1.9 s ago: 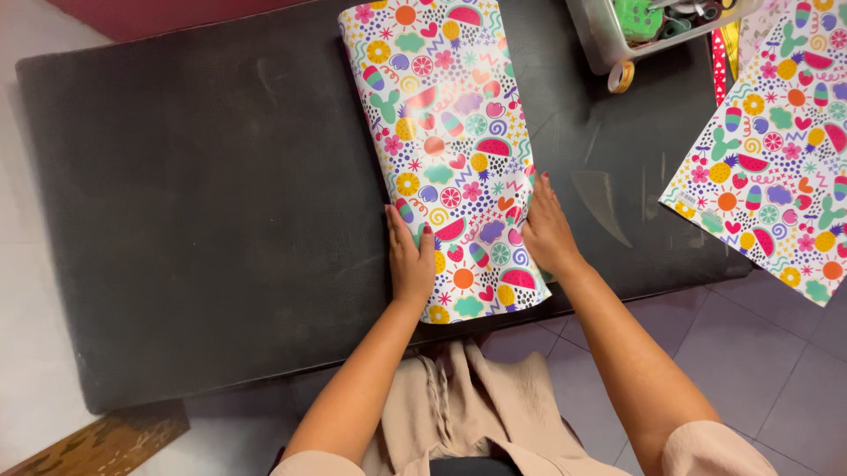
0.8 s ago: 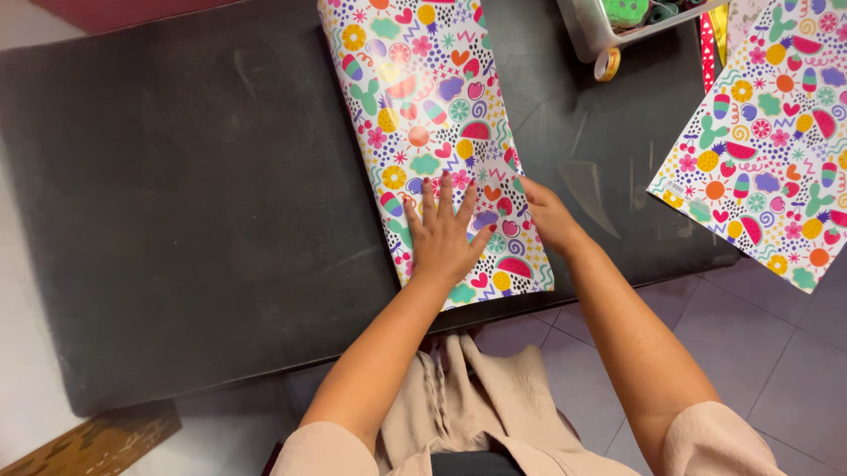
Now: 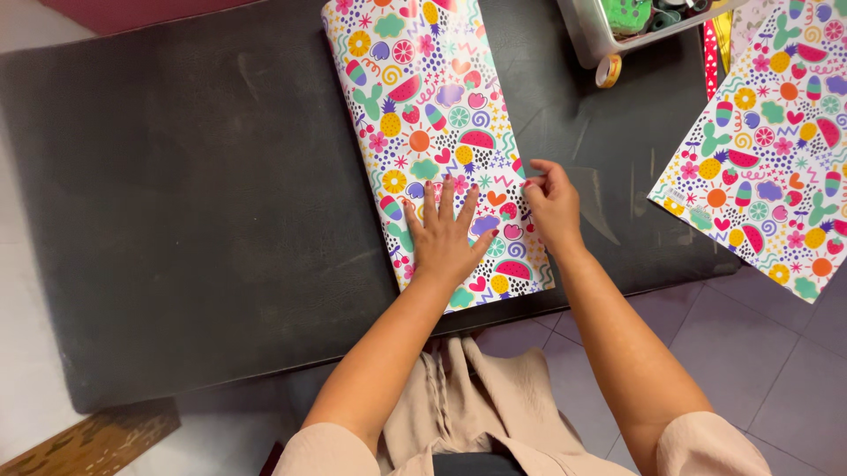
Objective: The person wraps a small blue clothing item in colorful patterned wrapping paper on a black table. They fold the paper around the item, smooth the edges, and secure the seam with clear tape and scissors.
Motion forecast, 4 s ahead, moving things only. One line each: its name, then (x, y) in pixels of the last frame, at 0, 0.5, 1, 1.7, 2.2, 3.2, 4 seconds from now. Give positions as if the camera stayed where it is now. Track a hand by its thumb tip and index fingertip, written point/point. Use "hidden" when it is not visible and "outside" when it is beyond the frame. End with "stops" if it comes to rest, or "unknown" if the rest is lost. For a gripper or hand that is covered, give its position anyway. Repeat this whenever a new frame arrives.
colorful fruit-patterned wrapping paper: (437, 148) (432, 151) (429, 154) (421, 149) (418, 157) (346, 176) (329, 181)
small yellow-cored roll of clear tape: (607, 70) (607, 70) (607, 70) (607, 70) (607, 70) (607, 70) (582, 84)
left hand: (491, 233)/(474, 187) (461, 207)/(443, 163) (478, 222)/(455, 169) (488, 197)/(454, 174) (343, 204)/(334, 204) (460, 213)/(478, 192) (442, 218)/(438, 194)
right hand: (527, 183)/(531, 163) (523, 185)/(520, 179) (516, 185)/(523, 178) (477, 245)/(469, 209) (480, 242)/(465, 207) (488, 232)/(468, 211) (591, 80)/(590, 76)

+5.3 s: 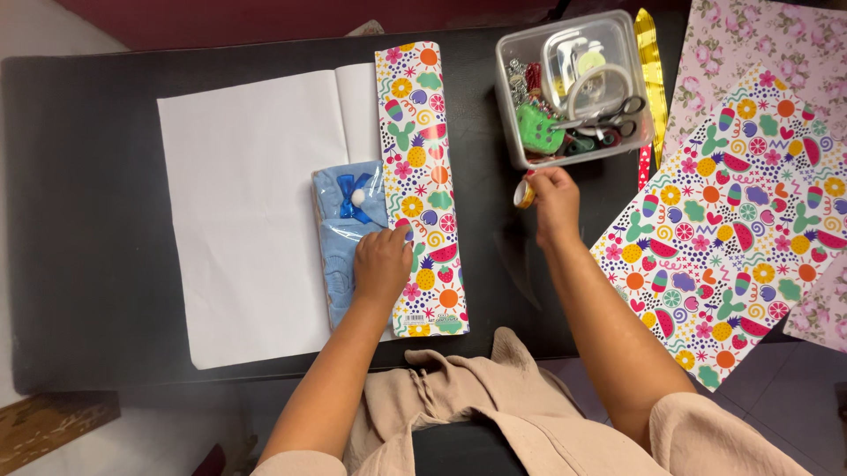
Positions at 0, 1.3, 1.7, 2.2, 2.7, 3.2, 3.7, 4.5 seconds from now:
small yellow-cored roll of clear tape: (524, 193) (417, 218) (419, 221) (419, 224) (419, 227) (422, 226) (431, 221) (419, 217)
left hand: (410, 247)/(406, 229) (406, 251)/(412, 239) (411, 250)/(414, 242) (413, 251)/(411, 243) (416, 255)/(410, 222) (415, 253)/(408, 221) (417, 251)/(412, 217) (411, 220)/(415, 206)
right hand: (531, 174)/(531, 175) (421, 216)/(420, 213) (420, 210)/(423, 213) (419, 221)/(425, 212) (427, 241)/(427, 210) (426, 233)/(429, 211) (430, 225)/(434, 209) (428, 214)/(439, 208)

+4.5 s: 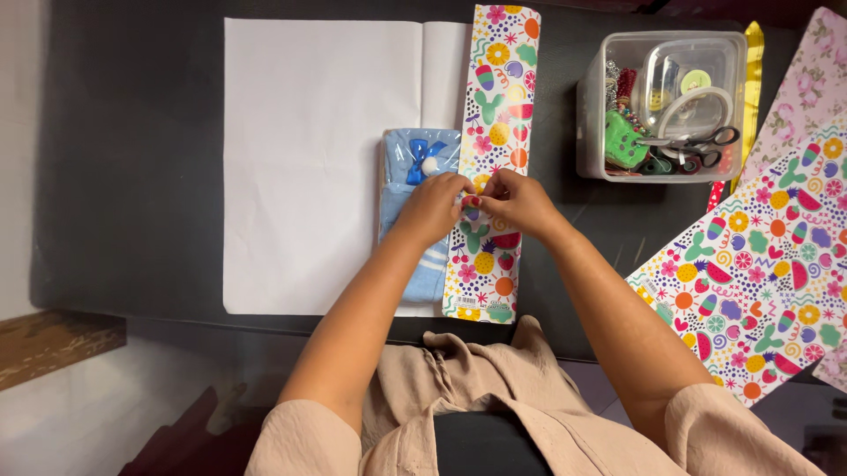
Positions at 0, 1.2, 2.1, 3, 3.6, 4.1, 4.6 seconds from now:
small yellow-cored roll of clear tape: (468, 202) (461, 190) (454, 183) (452, 183) hidden hidden hidden
black-handled scissors: (696, 143) (675, 135) (543, 202) (488, 233) (490, 227) (483, 201) (478, 204)
left hand: (460, 204)/(468, 191) (472, 199)/(456, 194) (466, 189)/(449, 189) (458, 186)/(449, 185) (471, 182)/(451, 201) (460, 187)/(446, 196) (459, 189)/(449, 199)
right hand: (478, 202)/(489, 198) (681, 153)/(677, 132) (530, 202)/(541, 197) (480, 252)/(480, 233) (483, 249)/(479, 226) (469, 222)/(463, 203) (465, 224)/(456, 212)

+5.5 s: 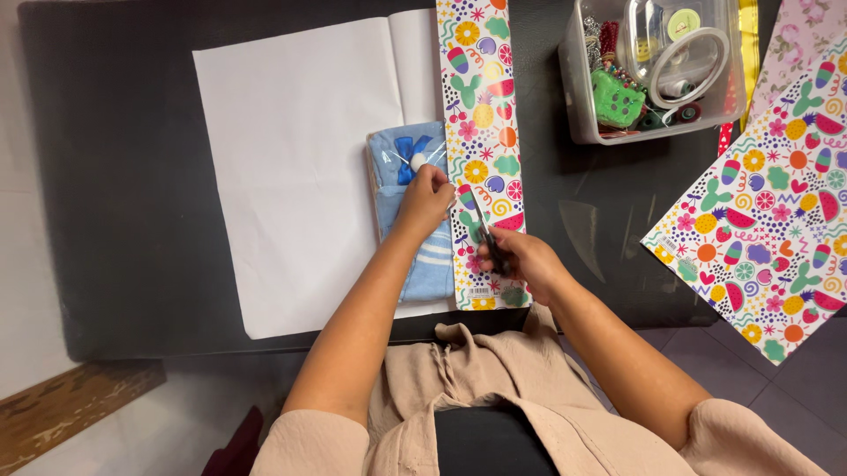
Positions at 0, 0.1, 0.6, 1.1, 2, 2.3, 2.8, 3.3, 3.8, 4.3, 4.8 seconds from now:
small yellow-cored roll of clear tape: hidden hidden (446, 200) hidden hidden hidden (446, 199) (461, 200) (462, 200) (453, 217) (446, 218)
black-handled scissors: (486, 234) (487, 238) (480, 242) (475, 235) (475, 234) (486, 236) (536, 206) (542, 234) stops
left hand: (452, 186)/(446, 182) (449, 184)/(446, 181) (443, 182)/(444, 179) (450, 186)/(442, 183) (447, 188)/(442, 185) (447, 190)/(445, 185) (442, 186)/(448, 179) (456, 189)/(457, 175) (458, 196)/(462, 175) (454, 184)/(467, 199) (463, 194)/(473, 207)
right hand: (500, 237)/(481, 241) (501, 250)/(478, 241) (484, 269)/(466, 246) (475, 260)/(463, 233) (473, 254)/(467, 228) (478, 253)/(480, 227) (539, 236)/(548, 222) (473, 194)/(465, 195) (470, 194)/(472, 191) (471, 201)/(470, 195) (483, 189)/(486, 185)

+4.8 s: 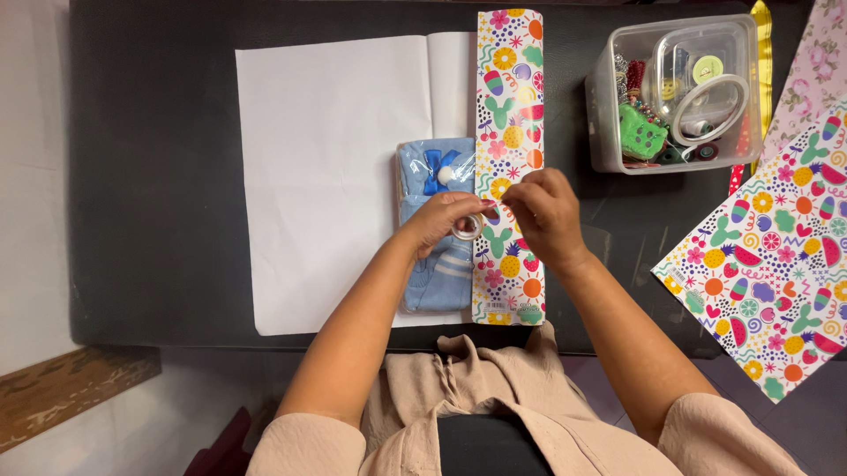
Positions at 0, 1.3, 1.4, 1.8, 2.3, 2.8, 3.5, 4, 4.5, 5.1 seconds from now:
small yellow-cored roll of clear tape: (466, 226) (460, 182) (456, 176) (461, 181) (478, 198) (495, 209) (495, 234) stops
black-handled scissors: (560, 248) (560, 248) (560, 248) (560, 248) (560, 248) (560, 248) (544, 231) (584, 212) (573, 251) (565, 239)
left hand: (485, 204)/(492, 218) (483, 181)/(473, 179) (485, 180)/(475, 175) (477, 184)/(482, 172) (495, 210)/(502, 194) (501, 221)/(529, 193) (508, 222)/(519, 190) (504, 218)/(517, 191) (499, 216)/(515, 187) (513, 223)/(530, 194)
right hand: (506, 199)/(510, 195) (514, 172)/(519, 174) (514, 168)/(518, 170) (517, 164)/(523, 162) (528, 175)/(536, 170) (537, 185)/(541, 181) (542, 258)/(561, 239) (588, 240)/(588, 216) (577, 274)/(558, 243) (572, 266)/(555, 242)

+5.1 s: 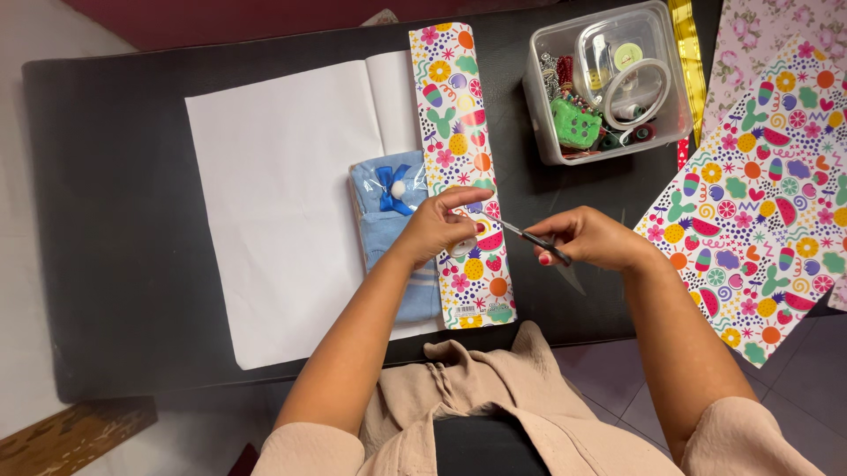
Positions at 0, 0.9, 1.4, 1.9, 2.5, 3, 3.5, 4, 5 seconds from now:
blue clothing item in clear packaging: (393, 237) (393, 237) (393, 237) (393, 237) (393, 237) (393, 237) (393, 237) (390, 253) (397, 261)
small yellow-cored roll of clear tape: (461, 246) (519, 216) hidden hidden (550, 155) (541, 173) stops
small piece of clear tape: hidden (527, 162) (534, 150) (508, 137) (494, 153) (470, 169) (485, 161) (458, 153) (422, 169)
left hand: (476, 228)/(488, 197) (521, 215)/(524, 169) (542, 199)/(535, 151) (542, 184)/(509, 142) (501, 195)/(493, 160) (456, 194)/(455, 171) (426, 147)/(418, 147) (422, 152)/(414, 151) (421, 162)/(419, 160)
right hand: (541, 262)/(523, 239) (537, 210)/(533, 207) (547, 190)/(549, 186) (549, 167)/(552, 162) (521, 157)/(521, 146) (479, 161)/(481, 162) (493, 161)/(488, 160) (472, 155)/(463, 156) (437, 171)/(425, 164)

